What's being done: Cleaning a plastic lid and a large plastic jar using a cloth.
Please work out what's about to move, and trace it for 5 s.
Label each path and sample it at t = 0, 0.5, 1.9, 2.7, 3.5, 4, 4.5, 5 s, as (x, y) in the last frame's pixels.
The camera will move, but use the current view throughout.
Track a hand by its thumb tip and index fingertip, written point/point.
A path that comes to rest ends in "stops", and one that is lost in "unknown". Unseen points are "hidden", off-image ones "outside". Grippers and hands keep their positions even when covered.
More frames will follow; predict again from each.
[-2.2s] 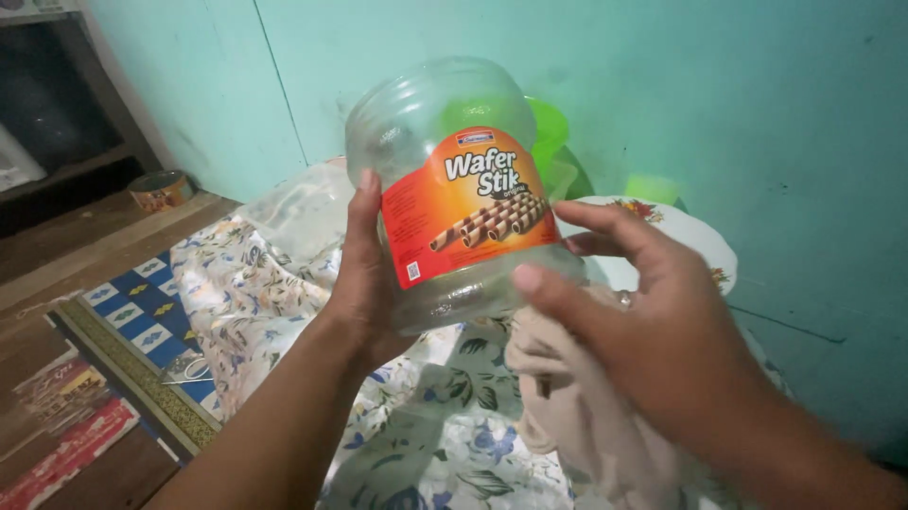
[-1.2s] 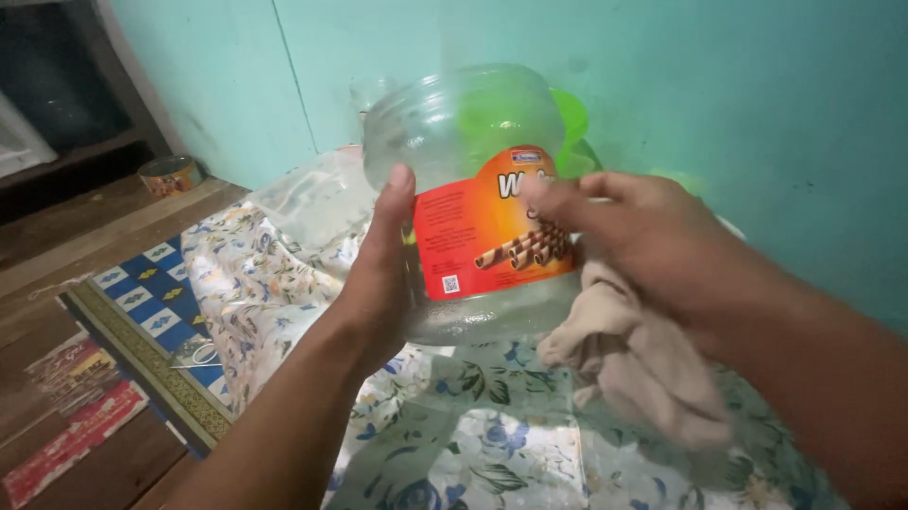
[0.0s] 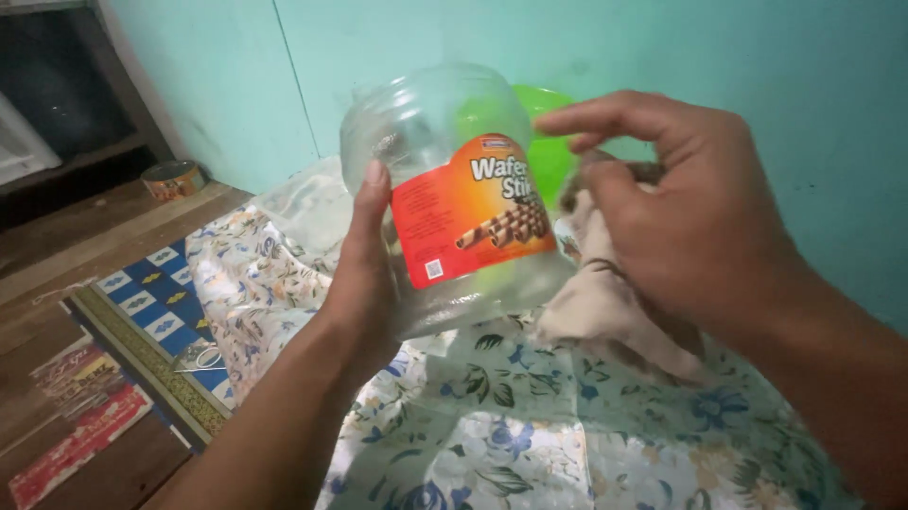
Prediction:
large clear plastic jar with orange Wafer Stik label: (454, 198) (485, 179) (505, 165) (490, 167) (481, 141) (523, 133) (541, 110) (480, 132)
beige cloth: (603, 297) (631, 243) (608, 169) (591, 142) (613, 167) (661, 174) (694, 141) (568, 164)
left hand: (369, 156)/(453, 168) (406, 149)/(457, 166) (509, 169)/(462, 131) (505, 174)/(438, 167) (403, 120)/(423, 128) (433, 99)/(453, 103) (411, 50)/(506, 44) (471, 22)/(524, 95)
right hand: (595, 177)/(549, 147) (650, 113)/(650, 64) (646, 82)/(588, 101) (593, 138)/(561, 174) (589, 99)/(532, 145) (624, 68)/(547, 100) (633, 8)/(552, 80) (639, 41)/(561, 111)

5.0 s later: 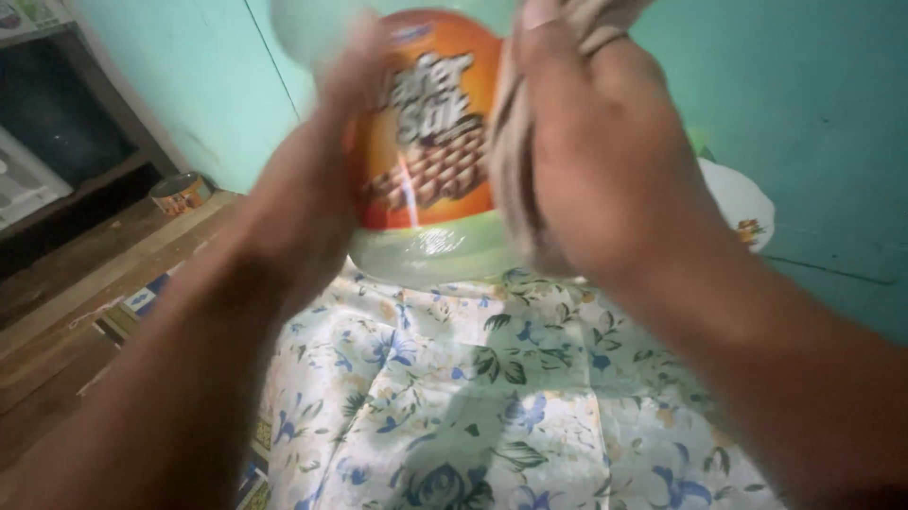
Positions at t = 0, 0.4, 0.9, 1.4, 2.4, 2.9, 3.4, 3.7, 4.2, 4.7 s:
large clear plastic jar with orange Wafer Stik label: (418, 120) (447, 132) (401, 101) (446, 117) (452, 123) (430, 136) (467, 136) (455, 135) (480, 131) (486, 133)
beige cloth: (518, 142) (615, 140) (587, 151) (616, 146) (568, 99) (524, 47) (510, 16) (529, 19) (558, 31) (493, 29)
left hand: (365, 8)/(467, 74) (310, 63)/(447, 56) (250, 25)/(422, 27) (264, 23)/(404, 54) (425, 53)/(441, 105) (427, 99)/(438, 124) (487, 112)/(437, 118) (461, 112)/(442, 143) (334, 99)/(428, 114) (410, 137)/(468, 144)
right hand: (567, 0)/(507, 86) (588, 34)/(515, 80) (556, 23)/(486, 61) (566, 14)/(491, 63) outside/(516, 65) (509, 76)/(499, 99) outside/(520, 15) outside/(530, 21) outside/(520, 4) outside

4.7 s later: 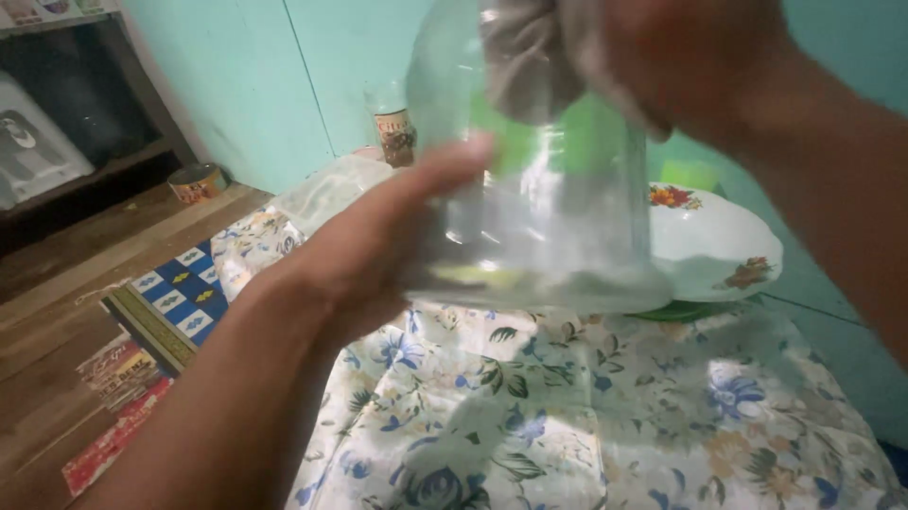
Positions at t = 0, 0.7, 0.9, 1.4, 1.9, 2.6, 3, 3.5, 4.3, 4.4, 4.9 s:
large clear plastic jar with orange Wafer Stik label: (532, 153) (511, 150) (531, 148) (520, 155) (501, 121) (443, 119) (459, 115) (481, 59) (438, 107) (449, 115) (468, 127)
beige cloth: (546, 60) (544, 56) (586, 52) (499, 28) (618, 21) (503, 158) (550, 182) (630, 93) (480, 177) (526, 159) (544, 174)
left hand: (480, 152)/(510, 161) (529, 197)/(495, 155) (457, 175)/(508, 169) (565, 165)/(525, 135) (517, 131)/(471, 120) (515, 123)/(456, 94) (523, 149)/(420, 107) (474, 83)/(467, 99) (475, 132)/(449, 106) (479, 148)/(440, 105) (515, 155)/(476, 116)
right hand: (544, 8)/(554, 21) outside/(569, 36) outside outside/(527, 34) outside (578, 53)/(532, 107) (566, 110)/(542, 120) (582, 12)/(541, 41) (455, 123)/(483, 78) (510, 64)/(488, 95) (532, 90)/(500, 127)

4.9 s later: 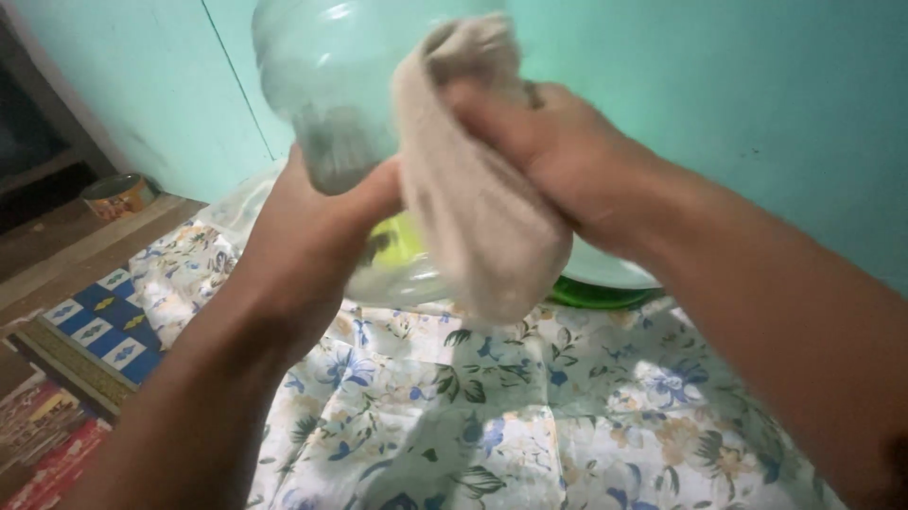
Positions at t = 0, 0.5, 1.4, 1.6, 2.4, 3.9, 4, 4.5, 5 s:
large clear plastic jar with orange Wafer Stik label: (386, 135) (400, 131) (442, 121) (469, 132) (447, 172) (426, 150) (393, 143) (361, 178) (383, 109)
beige cloth: (475, 181) (502, 175) (605, 144) (650, 158) (660, 138) (610, 189) (565, 191) (430, 132) (498, 111)
left hand: (431, 168)/(400, 120) (444, 144)/(397, 107) (466, 156)/(369, 106) (369, 136)/(430, 123) (358, 134)/(417, 120) (322, 64)/(453, 95) (323, 93)/(420, 112) (297, 136)/(435, 73) (267, 121)/(414, 79)
right hand: (452, 93)/(428, 131) (468, 66)/(459, 119) (470, 77)/(484, 54) (507, 185)/(519, 56) (475, 96)/(477, 107) (481, 265)/(491, 117) (506, 186)/(494, 123) (423, 139)/(418, 60) (468, 103)/(459, 33)

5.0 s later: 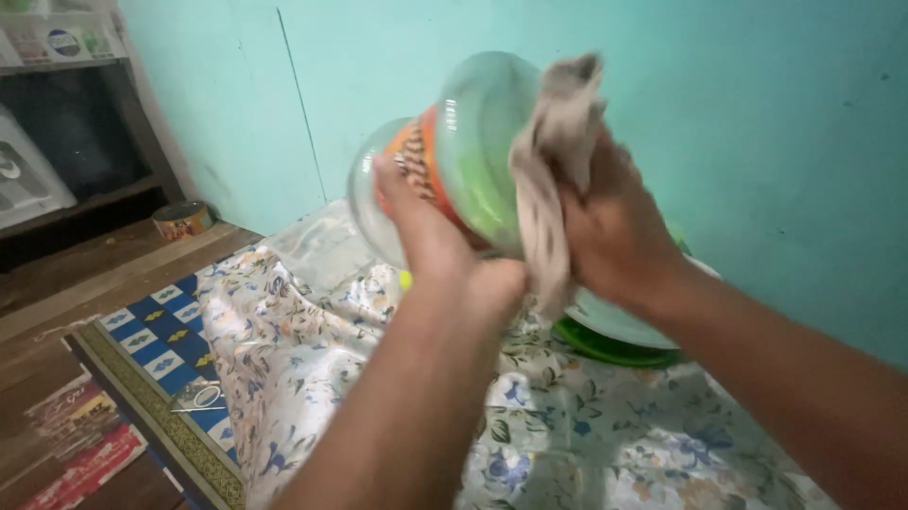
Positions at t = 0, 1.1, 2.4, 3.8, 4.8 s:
large clear plastic jar with orange Wafer Stik label: (457, 167) (451, 170) (551, 207) (592, 193) (566, 209)
beige cloth: (550, 177) (647, 181) (524, 272) (534, 284) (513, 207)
left hand: (373, 170)/(481, 146) (360, 151)/(451, 135) (518, 323)/(505, 117) (551, 118)/(567, 171) (482, 259)/(418, 230)
right hand: (528, 170)/(525, 120) (704, 110)/(630, 134) (533, 256)/(518, 238) (543, 224)/(501, 212) (538, 172)/(492, 184)

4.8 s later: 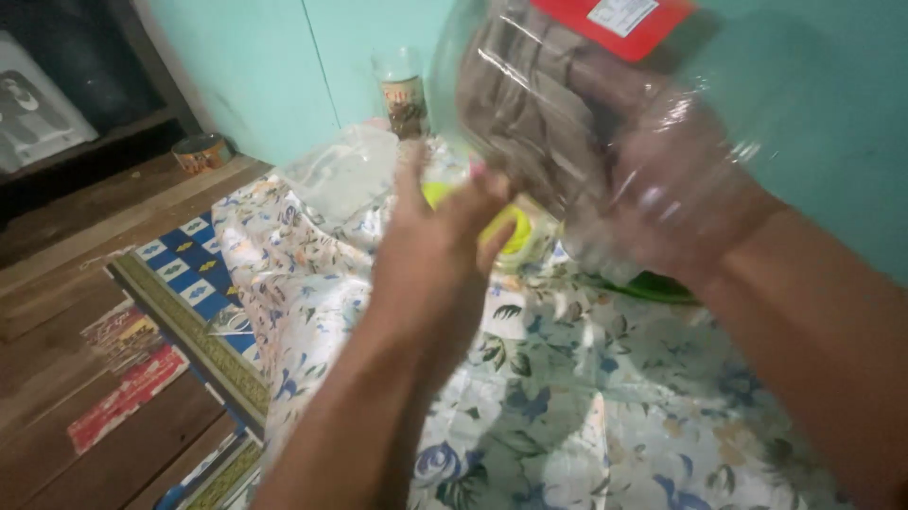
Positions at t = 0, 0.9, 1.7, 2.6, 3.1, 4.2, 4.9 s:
large clear plastic jar with orange Wafer Stik label: (610, 113) (618, 159) (601, 157) (606, 114) (626, 120) (575, 109) (609, 111)
beige cloth: (539, 113) (560, 216) (571, 241) (560, 238) (618, 177) (536, 233) (509, 71)
left hand: (494, 177)/(422, 152) (519, 102)/(571, 111) (518, 73)/(543, 93) (406, 51)/(516, 19) (440, 58)/(548, 31) (401, 12)/(493, 38) (442, 40)/(558, 45)
right hand: (575, 59)/(512, 84) (615, 120)/(573, 116) (595, 223)/(580, 218) (559, 166)/(564, 178) (608, 49)/(495, 54) (571, 242)/(535, 233) (597, 303)/(570, 287)

